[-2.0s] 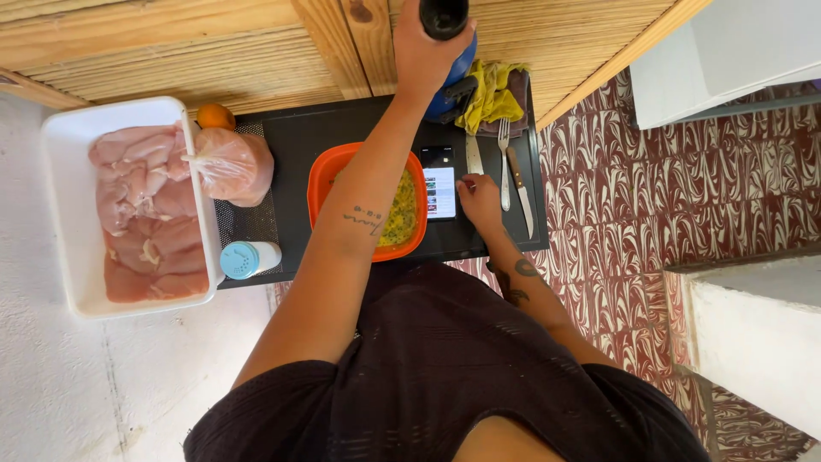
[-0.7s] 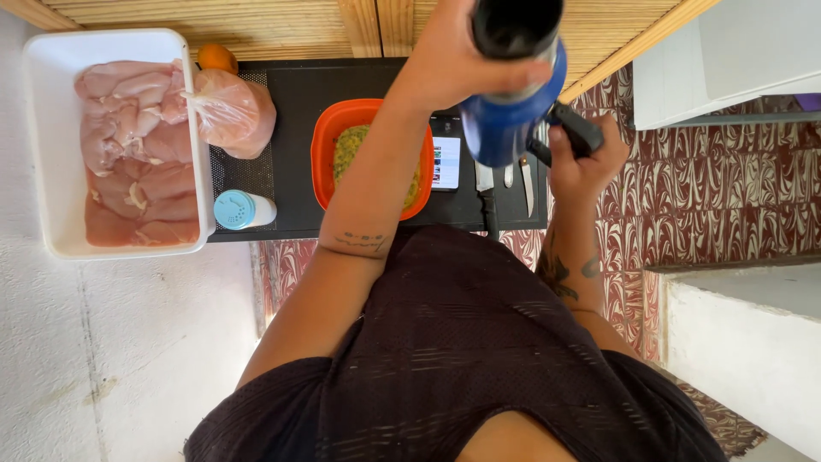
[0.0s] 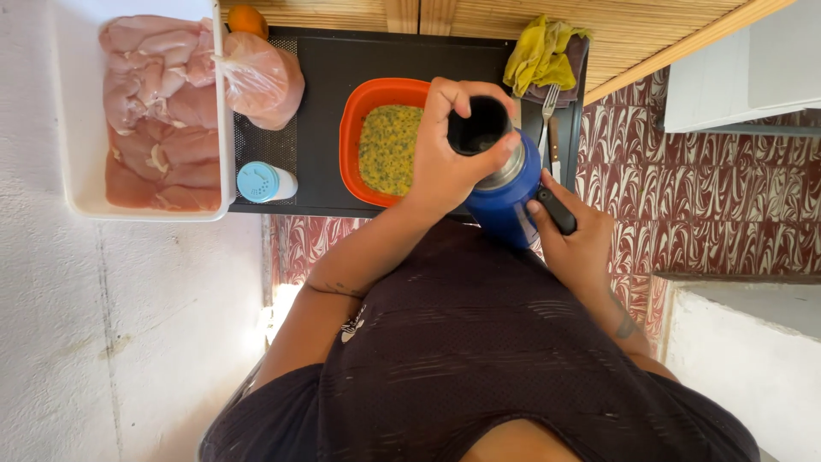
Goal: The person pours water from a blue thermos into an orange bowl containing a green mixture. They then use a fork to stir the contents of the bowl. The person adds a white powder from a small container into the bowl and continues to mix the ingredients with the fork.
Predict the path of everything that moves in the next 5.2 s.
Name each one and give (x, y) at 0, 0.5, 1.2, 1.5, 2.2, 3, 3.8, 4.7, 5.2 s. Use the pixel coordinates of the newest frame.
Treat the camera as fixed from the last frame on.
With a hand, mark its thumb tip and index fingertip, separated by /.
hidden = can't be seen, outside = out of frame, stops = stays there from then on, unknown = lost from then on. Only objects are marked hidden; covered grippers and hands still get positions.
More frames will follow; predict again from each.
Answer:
blue thermos: (507, 190) (481, 209) (480, 204) (486, 206) (480, 200) (492, 207) (501, 196) (510, 197) (516, 199)
black thermos stopper: (478, 127) (422, 184) (426, 176) (427, 177) (416, 168) (323, 148) (291, 206) (286, 213) (285, 216)
left hand: (514, 138)/(465, 120) (447, 196)/(426, 177) (453, 195)/(435, 157) (445, 199)/(433, 164) (433, 162)/(421, 145) (303, 136)/(313, 128) (261, 202)/(283, 197) (257, 209)/(279, 206) (255, 213)/(277, 208)
right hand: (533, 206)/(547, 175) (508, 235)/(506, 209) (507, 229)/(506, 204) (510, 225)/(507, 201) (503, 216)/(501, 189) (510, 207)/(513, 179) (504, 183)/(508, 163) (507, 179)/(511, 160) (510, 180)/(516, 164)

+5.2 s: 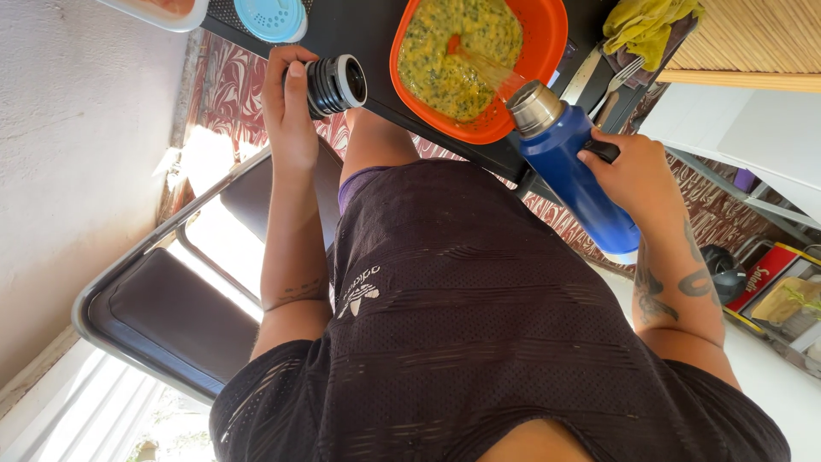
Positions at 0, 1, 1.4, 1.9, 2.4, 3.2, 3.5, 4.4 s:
blue thermos: (573, 173) (577, 175) (578, 176) (579, 174) (579, 173) (587, 170) (577, 164) (616, 135)
black thermos stopper: (330, 85) (326, 84) (327, 83) (332, 82) (335, 84) (345, 92) (410, 65) (714, 66)
left hand: (294, 64)/(316, 65) (291, 62)/(313, 66) (292, 60)/(315, 66) (296, 60)/(321, 66) (301, 63)/(323, 69) (315, 70)/(335, 75) (401, 49)/(396, 31) (628, 138)/(749, 101)
right hand: (584, 153)/(590, 134) (587, 154)/(594, 137) (586, 154)/(594, 137) (587, 154)/(594, 139) (586, 154)/(593, 136) (598, 152)/(604, 131) (606, 163)/(616, 135) (634, 169)/(669, 140)

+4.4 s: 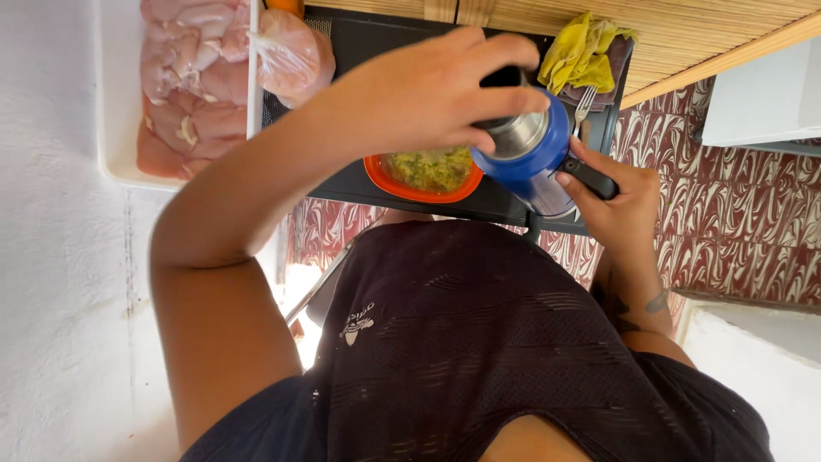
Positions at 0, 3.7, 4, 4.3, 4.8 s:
blue thermos: (529, 157) hidden (563, 17) hidden hidden
right hand: (559, 176)/(575, 143) (522, 131)/(544, 112) (482, 180)/(504, 141) (492, 158)/(511, 126) (565, 155)/(571, 151)

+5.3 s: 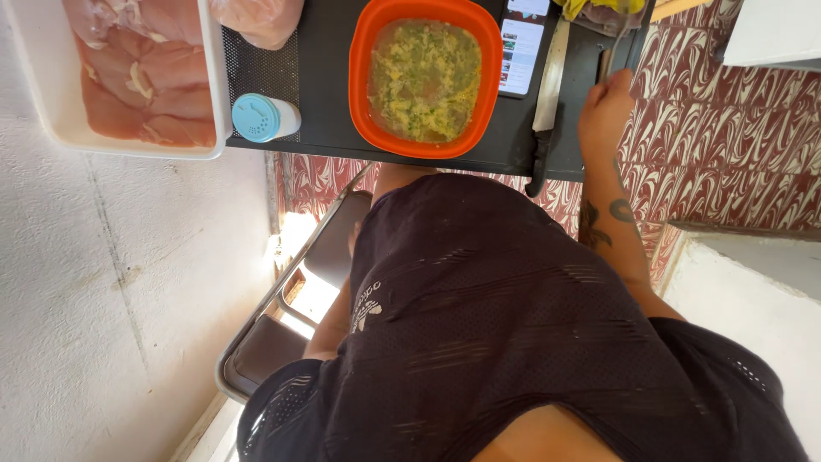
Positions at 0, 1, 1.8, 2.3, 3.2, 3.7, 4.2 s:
metal fork: (616, 45) (453, 72) (430, 97) (432, 103) (438, 107) (439, 109) (485, 60)
left hand: (342, 178)/(352, 188) (339, 112)/(352, 135) stops
right hand: (608, 86)/(606, 92) (474, 77)/(455, 65) (448, 95)/(431, 92) (452, 100)/(436, 101) (449, 102)/(436, 103) (449, 107)/(435, 109) (525, 52)/(511, 62)

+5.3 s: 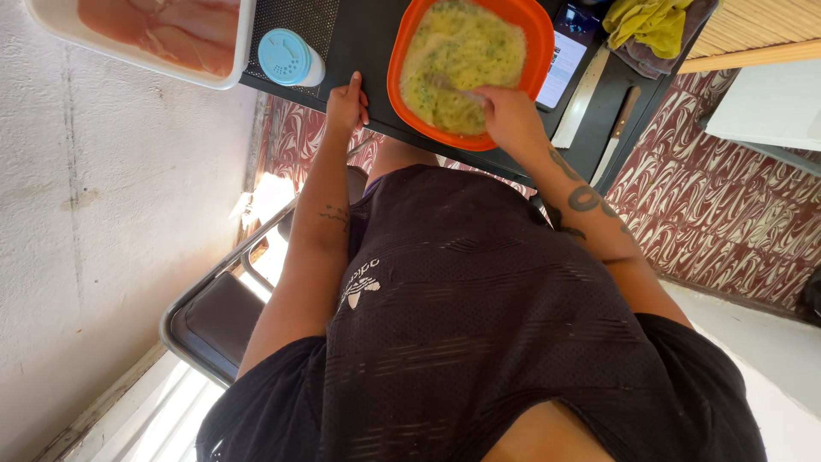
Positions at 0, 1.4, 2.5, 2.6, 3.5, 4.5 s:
metal fork: (468, 95) (467, 80) (473, 81) (505, 55) (508, 64) (475, 77)
right hand: (485, 101)/(472, 91) (484, 88)/(473, 77) (493, 86)/(476, 79) (524, 71)/(511, 52) (528, 82)/(516, 66) (504, 98)/(479, 77)

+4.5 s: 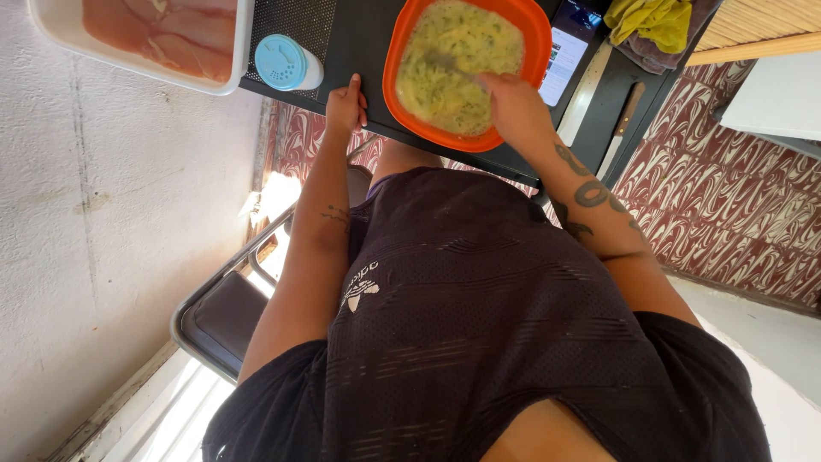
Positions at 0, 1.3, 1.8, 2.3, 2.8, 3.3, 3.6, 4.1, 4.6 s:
metal fork: (472, 77) (490, 94) (475, 94) (462, 91) (457, 21) (478, 82) (530, 82) (520, 67) (462, 112)
right hand: (502, 97)/(476, 76) (514, 111)/(493, 93) (492, 100)/(478, 104) (481, 93)/(464, 87) (494, 23)/(468, 14) (488, 77)/(475, 81) (552, 87)/(536, 91) (527, 80)/(518, 70) (479, 120)/(466, 106)

